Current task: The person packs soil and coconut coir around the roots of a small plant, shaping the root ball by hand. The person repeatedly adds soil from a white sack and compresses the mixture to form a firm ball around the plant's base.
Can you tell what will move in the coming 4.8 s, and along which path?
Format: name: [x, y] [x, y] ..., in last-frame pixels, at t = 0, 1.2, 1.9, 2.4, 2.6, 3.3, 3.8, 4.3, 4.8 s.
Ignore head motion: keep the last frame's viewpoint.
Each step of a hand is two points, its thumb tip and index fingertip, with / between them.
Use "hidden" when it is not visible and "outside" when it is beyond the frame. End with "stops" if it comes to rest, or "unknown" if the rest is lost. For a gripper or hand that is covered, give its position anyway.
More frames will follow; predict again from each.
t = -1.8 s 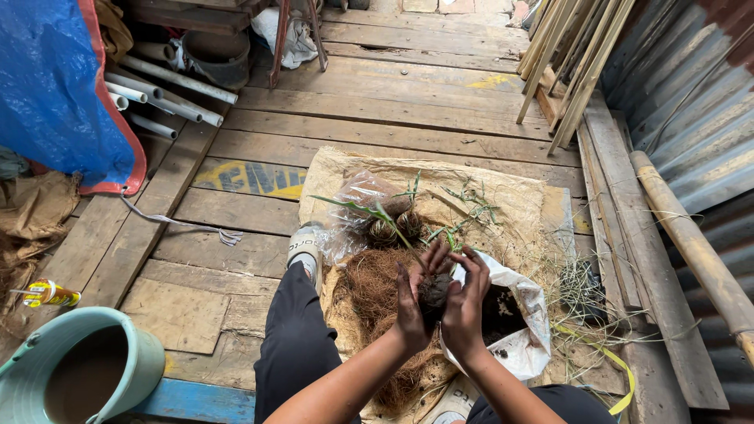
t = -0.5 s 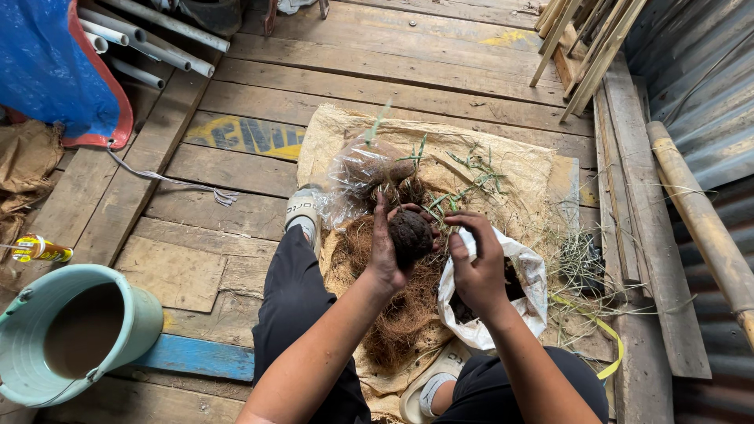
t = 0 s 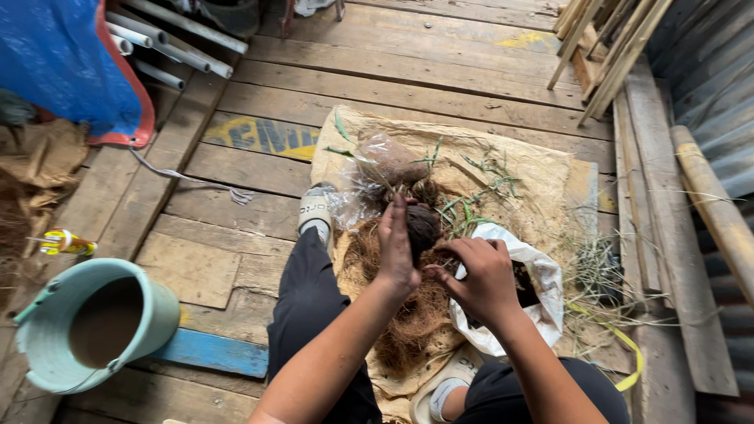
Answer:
small plant with soil root ball: [419, 226] [413, 221] [423, 223] [416, 223] [420, 224] [424, 224] [435, 233] [434, 230] [425, 233]
left hand: [399, 202]/[415, 211] [391, 200]/[393, 193] [407, 201]/[405, 200] [398, 200]/[382, 204] [400, 199]/[406, 199] [409, 202]/[409, 199] [429, 213]/[424, 210] [419, 215]/[422, 212] [379, 206]/[422, 211]
right hand: [432, 270]/[444, 249] [458, 247]/[464, 241] [454, 255]/[453, 249] [455, 262]/[457, 264] [458, 261]/[457, 266] [435, 267]/[441, 254] [442, 264]/[443, 258] [451, 257]/[456, 263] [475, 243]/[468, 239]

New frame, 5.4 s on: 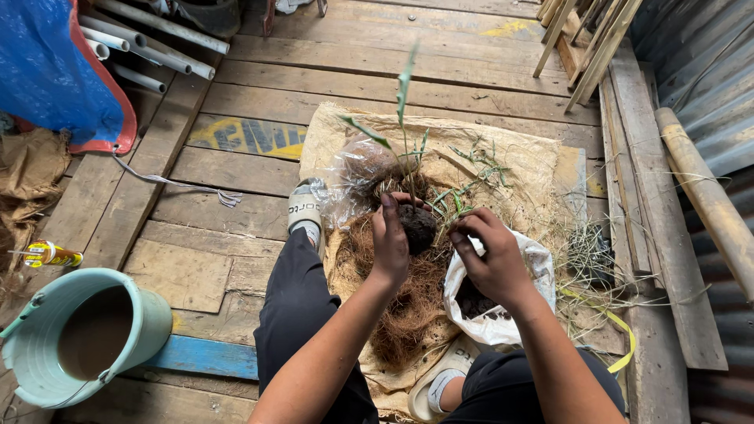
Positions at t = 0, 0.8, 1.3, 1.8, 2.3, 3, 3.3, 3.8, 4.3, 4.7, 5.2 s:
small plant with soil root ball: [416, 227] [429, 228] [425, 229] [419, 228] [419, 228] [412, 226] [426, 237] [422, 233] [436, 235] [420, 234] [427, 234]
left hand: [383, 200]/[415, 208] [415, 206]/[430, 214] [409, 200]/[427, 210] [403, 200]/[421, 211] [404, 200]/[424, 214] [394, 204]/[412, 208] [419, 215]/[427, 214] [401, 200]/[418, 211] [417, 202]/[452, 206] [383, 197]/[429, 206] [413, 205]/[419, 194]
right hand: [456, 239]/[454, 235] [443, 234]/[448, 224] [470, 216]/[481, 212] [480, 213]/[483, 216] [468, 222]/[474, 221] [421, 248]/[428, 210] [422, 269]/[433, 219] [413, 260]/[435, 212] [447, 246]/[458, 195] [436, 240]/[446, 200] [472, 220]/[462, 196]

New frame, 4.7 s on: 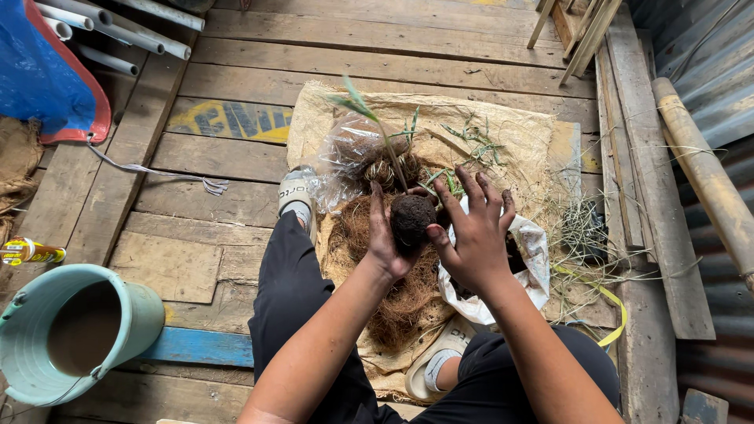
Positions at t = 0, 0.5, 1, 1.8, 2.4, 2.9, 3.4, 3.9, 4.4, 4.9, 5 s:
small plant with soil root ball: [411, 220] [418, 220] [431, 242] [433, 224] [446, 219] [454, 222] [458, 225] [447, 226] stops
left hand: [371, 183]/[420, 190] [403, 190]/[409, 178] [384, 206]/[389, 170] [428, 198]/[426, 197] [431, 191]/[440, 195] [447, 200]/[447, 203] [452, 202]/[448, 206] [442, 203]/[438, 206] stops
right hand: [428, 227]/[438, 184] [465, 205]/[454, 179] [467, 213]/[423, 194] [534, 198]/[497, 163] [482, 253]/[495, 234] [458, 280]/[464, 236] [466, 267]/[467, 234] [466, 259]/[471, 229] [496, 229]/[503, 229] [497, 222]/[498, 232] [491, 231]/[495, 229]

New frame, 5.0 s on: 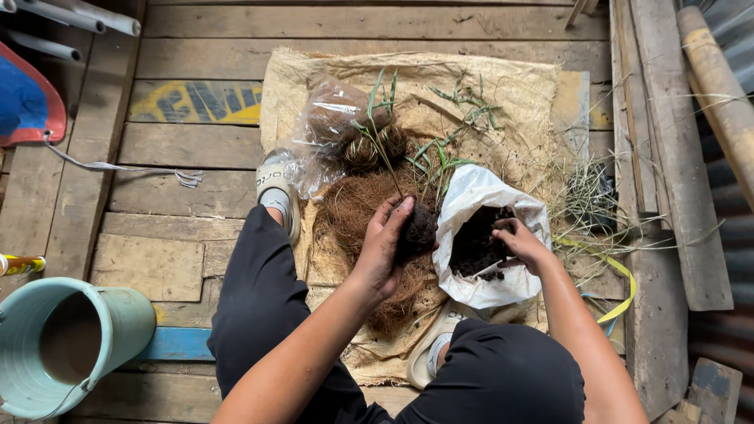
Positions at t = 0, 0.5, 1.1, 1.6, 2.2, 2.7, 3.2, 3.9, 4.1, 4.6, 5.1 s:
small plant with soil root ball: [416, 227] [411, 228] [397, 225] [403, 227] [409, 230] [399, 221] [391, 217] [390, 218] [391, 214] stops
handful of dark soil: [503, 230] [510, 228] [533, 234] [541, 242] [528, 229] [513, 225] [506, 234] stops
left hand: [405, 203]/[408, 197] [401, 202]/[405, 198] [383, 200]/[388, 195] [391, 202]/[398, 198] [368, 196]/[410, 198] [362, 191]/[399, 192] [365, 189]/[393, 185] [365, 190]/[391, 187] [365, 190]/[390, 187] [360, 186]/[386, 183] [359, 186]/[388, 185]
right hand: [476, 221]/[483, 215] [488, 238]/[504, 210] [506, 224]/[513, 213] [541, 188]/[511, 230] [513, 193]/[527, 194] [517, 186]/[514, 205] [488, 227]/[507, 212] [499, 210]/[505, 214] [499, 206]/[502, 209] [485, 244]/[496, 216] [489, 255]/[495, 216]

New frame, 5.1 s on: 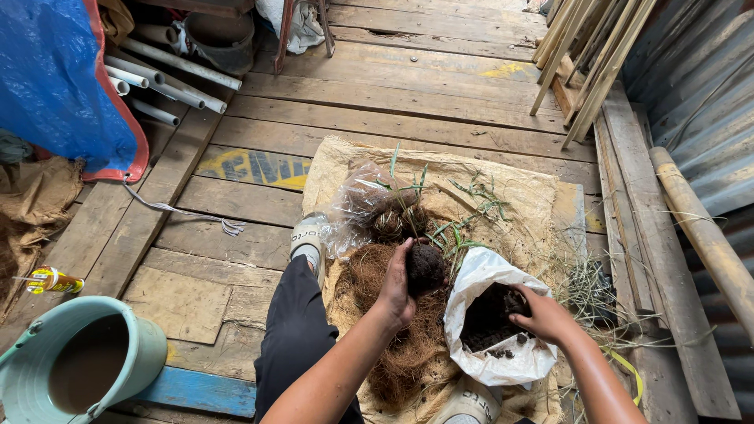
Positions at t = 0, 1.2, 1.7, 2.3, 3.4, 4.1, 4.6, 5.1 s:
handful of dark soil: [516, 304] [531, 305] [531, 297] [529, 296] [539, 295] [537, 291] [533, 292] [531, 295]
right hand: [505, 318]/[509, 286] [517, 261]/[523, 285] [529, 251]/[532, 287] [513, 280]/[517, 267] [536, 264]/[536, 256] [537, 252]/[538, 287] [522, 276]/[531, 266] [520, 273]/[521, 271]

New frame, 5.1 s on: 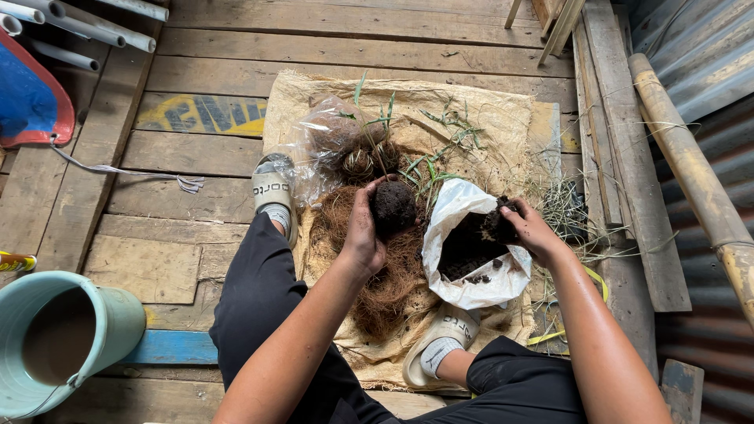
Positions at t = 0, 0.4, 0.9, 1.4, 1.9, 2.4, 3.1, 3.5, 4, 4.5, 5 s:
small plant with soil root ball: [394, 205] [397, 209] [399, 211] [400, 211] [402, 211] [405, 212] [420, 224] [435, 223] [435, 218] [434, 207] [443, 205]
handful of dark soil: [502, 221] [509, 225] [501, 224] [503, 224] [515, 216] [511, 218] [511, 210] [478, 220] [476, 210] [482, 196] [490, 196]
left hand: [367, 185]/[393, 181] [371, 186]/[396, 183] [375, 187]/[398, 186] [374, 188]/[399, 185] [377, 190]/[401, 187] [381, 191]/[403, 188] [395, 199]/[421, 199] [414, 205]/[442, 200] [413, 203]/[437, 199] [438, 217]/[434, 191] [458, 231]/[436, 180]
right hand: [490, 200]/[492, 198] [491, 199]/[493, 196] [489, 192]/[494, 190] [495, 186]/[497, 191] [514, 162]/[495, 185] [516, 177]/[512, 180] [533, 172]/[506, 190] [461, 226]/[485, 200] [460, 218]/[471, 205] [478, 192]/[487, 177] [487, 195]/[488, 185]

